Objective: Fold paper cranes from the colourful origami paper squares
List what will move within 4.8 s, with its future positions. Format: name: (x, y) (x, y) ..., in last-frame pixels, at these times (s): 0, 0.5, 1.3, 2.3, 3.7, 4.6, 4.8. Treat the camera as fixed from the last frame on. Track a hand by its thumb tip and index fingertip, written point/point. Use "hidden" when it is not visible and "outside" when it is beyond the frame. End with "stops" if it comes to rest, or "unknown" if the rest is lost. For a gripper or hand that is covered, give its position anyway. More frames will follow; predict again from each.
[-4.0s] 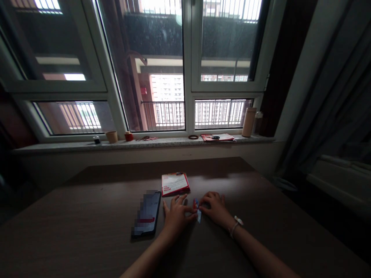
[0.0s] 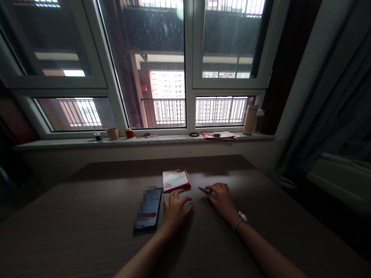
partly folded colourful paper crane: (206, 192) (202, 198) (198, 204) stops
right hand: (210, 194)/(205, 190) (205, 198)/(203, 198) (200, 202)/(197, 200) (200, 203)/(199, 194) (202, 203)/(197, 206) stops

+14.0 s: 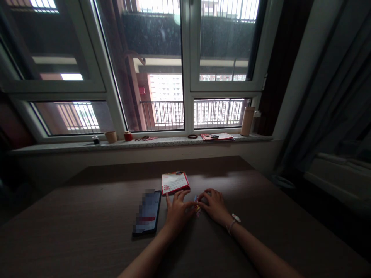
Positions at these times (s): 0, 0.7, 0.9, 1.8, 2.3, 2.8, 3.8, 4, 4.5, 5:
right hand: (199, 202)/(199, 200) (199, 204)/(199, 200) (199, 203)/(199, 199) (199, 206)/(198, 198) (202, 198)/(203, 198) (204, 194)/(205, 194) (199, 199)/(198, 200) stops

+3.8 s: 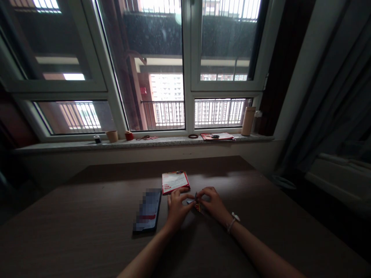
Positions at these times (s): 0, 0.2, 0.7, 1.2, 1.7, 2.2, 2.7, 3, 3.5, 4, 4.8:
partly folded colourful paper crane: (197, 204) (196, 202) (195, 202) (195, 201) (196, 205) (196, 206) (196, 206) (197, 206) (196, 207) (199, 207) (198, 211)

